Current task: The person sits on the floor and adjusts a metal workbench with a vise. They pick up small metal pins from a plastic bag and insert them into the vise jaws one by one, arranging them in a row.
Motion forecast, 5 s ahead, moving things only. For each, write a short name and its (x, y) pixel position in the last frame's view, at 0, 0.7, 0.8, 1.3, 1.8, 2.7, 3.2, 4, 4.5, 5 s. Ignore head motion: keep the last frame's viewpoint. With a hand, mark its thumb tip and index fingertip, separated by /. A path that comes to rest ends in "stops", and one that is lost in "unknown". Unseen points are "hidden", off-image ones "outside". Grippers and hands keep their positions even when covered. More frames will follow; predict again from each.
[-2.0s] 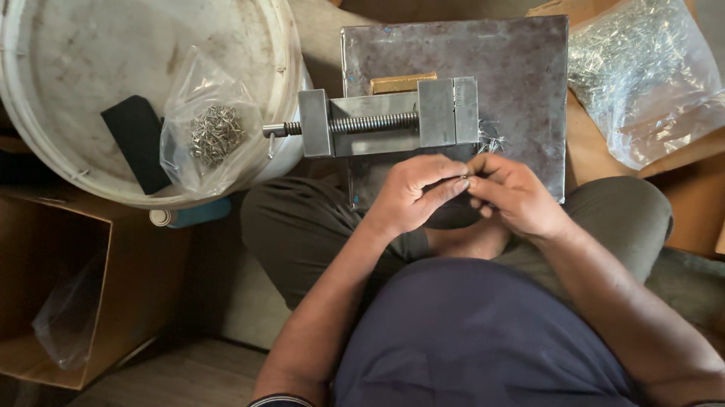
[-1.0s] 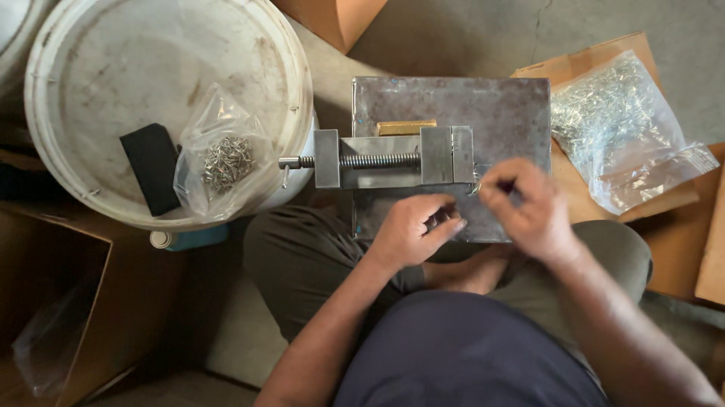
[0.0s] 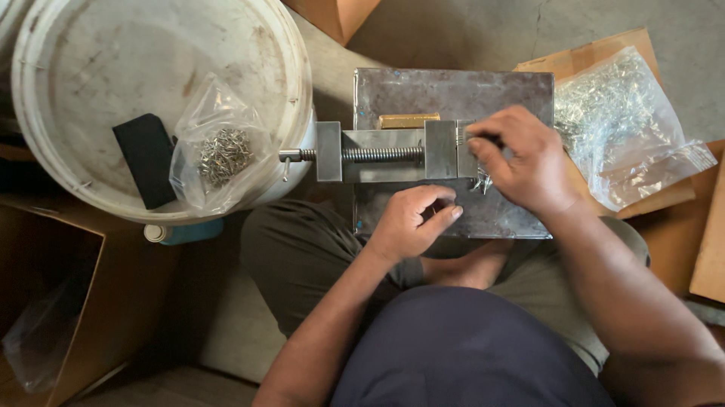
small metal pin: hidden hidden hidden (496, 177) (490, 179) (465, 204) (464, 201) (462, 148) (461, 144) (462, 140)
left hand: (457, 211)/(453, 197) (454, 208)/(451, 198) (454, 208)/(451, 197) (453, 208)/(450, 198) (456, 209)/(452, 198) (465, 213)/(457, 212) (459, 211)/(453, 209) (455, 209)/(455, 206) stops
right hand: (476, 142)/(477, 131) (493, 179)/(494, 170) (494, 176)/(497, 170) (502, 175)/(505, 169) (498, 181)/(501, 174) (476, 205)/(477, 198) (474, 207)/(472, 198) (474, 148)/(475, 141) (473, 144)/(475, 137) (472, 143)/(470, 134)

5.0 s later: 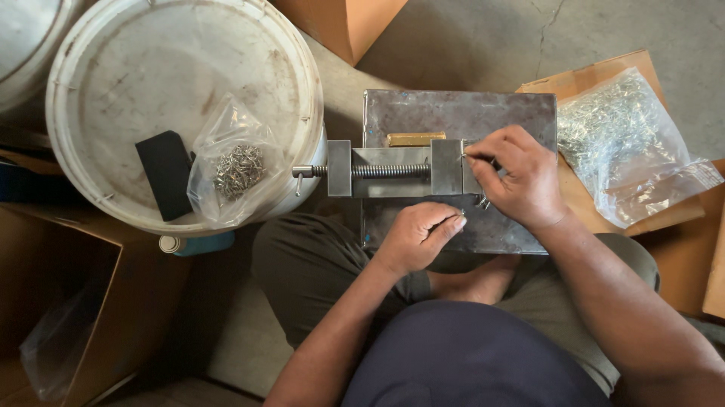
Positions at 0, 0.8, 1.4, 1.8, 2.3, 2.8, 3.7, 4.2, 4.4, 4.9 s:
small metal pin: (463, 213) (465, 222) (465, 158) (460, 156) hidden hidden hidden hidden hidden hidden
small metal pin: hidden hidden hidden hidden (501, 189) (502, 192) (464, 212) (484, 176) (468, 152) (465, 153)
left hand: (461, 222)/(461, 219) (465, 229)/(459, 235) (462, 228)/(459, 217) (460, 225)/(458, 213) (455, 221)/(452, 212) (457, 223)/(454, 212) (461, 221)/(458, 218) (463, 226)/(460, 211) stops
right hand: (473, 158)/(471, 150) (475, 225)/(469, 215) (474, 158)/(476, 152) (483, 154)/(481, 144) (521, 187)/(520, 177) (508, 187)/(509, 183) (473, 214)/(476, 207) (491, 178)/(495, 171) (483, 152)/(487, 146) (477, 154)/(479, 149)

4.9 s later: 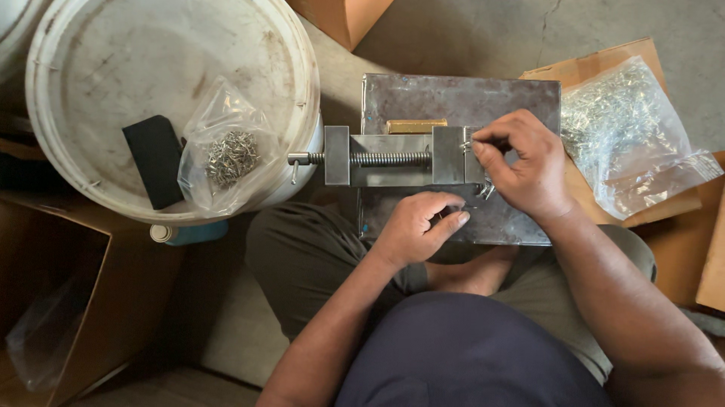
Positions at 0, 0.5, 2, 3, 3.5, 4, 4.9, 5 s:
small metal pin: hidden (464, 200) (483, 164) (466, 147) (466, 144) hidden hidden hidden
left hand: (464, 218)/(461, 205) (448, 209)/(443, 210) (462, 222)/(459, 200) (461, 218)/(456, 203) (461, 217)/(456, 201) (453, 214)/(451, 203) stops
right hand: (480, 145)/(482, 140) (488, 201)/(490, 193) (490, 168)/(494, 163) (476, 152)/(477, 143) (476, 151)/(475, 141) (510, 174)/(510, 167) (501, 183)/(499, 173) (493, 189)/(496, 174)

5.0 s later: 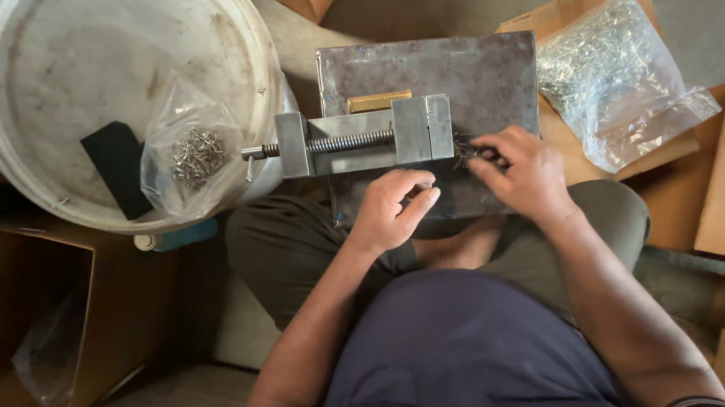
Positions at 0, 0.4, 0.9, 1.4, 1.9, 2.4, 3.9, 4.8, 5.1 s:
small metal pin: hidden (468, 152) (468, 171) (442, 198) (449, 166) (435, 127) (436, 128) hidden hidden
left hand: (435, 193)/(431, 182) (436, 196)/(432, 183) (440, 199)/(433, 184) (437, 202)/(431, 203) (430, 193)/(434, 195) (434, 196)/(431, 191) (436, 196)/(434, 192) (440, 198)/(435, 190) (416, 99)/(420, 66)
right hand: (476, 163)/(477, 146) (479, 157)/(481, 148) (473, 174)/(478, 165) (448, 205)/(448, 182) (458, 171)/(461, 162) (444, 124)/(445, 118) (444, 128)/(446, 122) (498, 149)/(502, 138) (503, 160)/(506, 152)

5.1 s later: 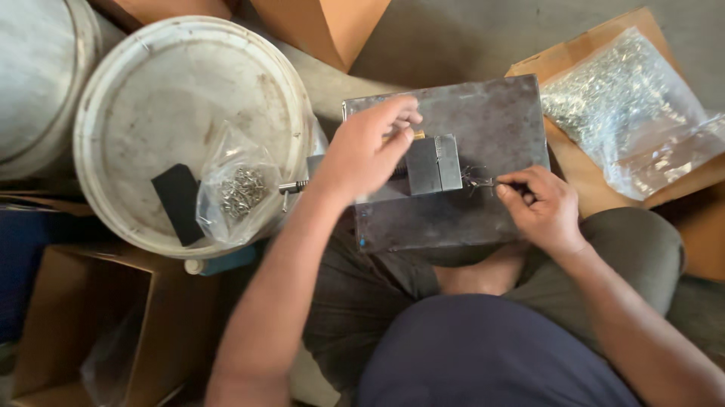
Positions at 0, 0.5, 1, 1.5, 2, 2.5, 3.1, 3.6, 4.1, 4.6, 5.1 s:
small metal pin: hidden hidden hidden (485, 184) (493, 169) (505, 178) (459, 126) (425, 129) (452, 137) (445, 167) (435, 163)
left hand: (408, 137)/(411, 110) (404, 139)/(423, 117) (402, 142)/(420, 120) (401, 142)/(419, 119) (401, 141)/(418, 117) (405, 143)/(421, 122) (418, 143)/(427, 125) (421, 132)/(425, 137) (425, 142)/(437, 144) (408, 110)/(421, 122) (402, 99)/(426, 116)
right hand: (502, 188)/(505, 180) (509, 182)/(508, 173) (485, 190)/(483, 178) (491, 184)/(495, 178) (497, 179)/(504, 172) (511, 182)/(510, 171) (468, 138)/(467, 125) (431, 137)/(428, 121) (454, 144)/(459, 134) (450, 166)/(454, 159) (438, 166)/(441, 158)

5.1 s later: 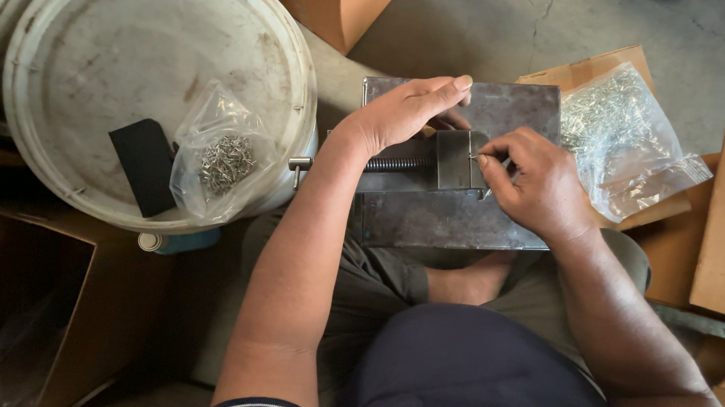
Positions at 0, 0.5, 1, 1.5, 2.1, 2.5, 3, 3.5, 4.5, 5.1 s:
small metal pin: hidden hidden hidden hidden (509, 170) (525, 178) (471, 120) (467, 120) (475, 159) (474, 157)
left hand: (462, 80)/(467, 105) (464, 77)/(469, 102) (463, 82)/(465, 107) (457, 83)/(462, 101) (458, 80)/(461, 97) (460, 87)/(464, 100) (465, 137)/(467, 131) (465, 137)/(469, 130) (456, 109)/(467, 108) (459, 113)/(470, 109)
right hand: (484, 159)/(487, 151) (484, 159)/(488, 151) (500, 160)/(501, 145) (536, 182)/(536, 173) (511, 181)/(511, 174) (530, 172)/(534, 168) (485, 118)/(487, 110) (475, 115)/(478, 108) (486, 160)/(489, 152) (483, 157)/(486, 150)

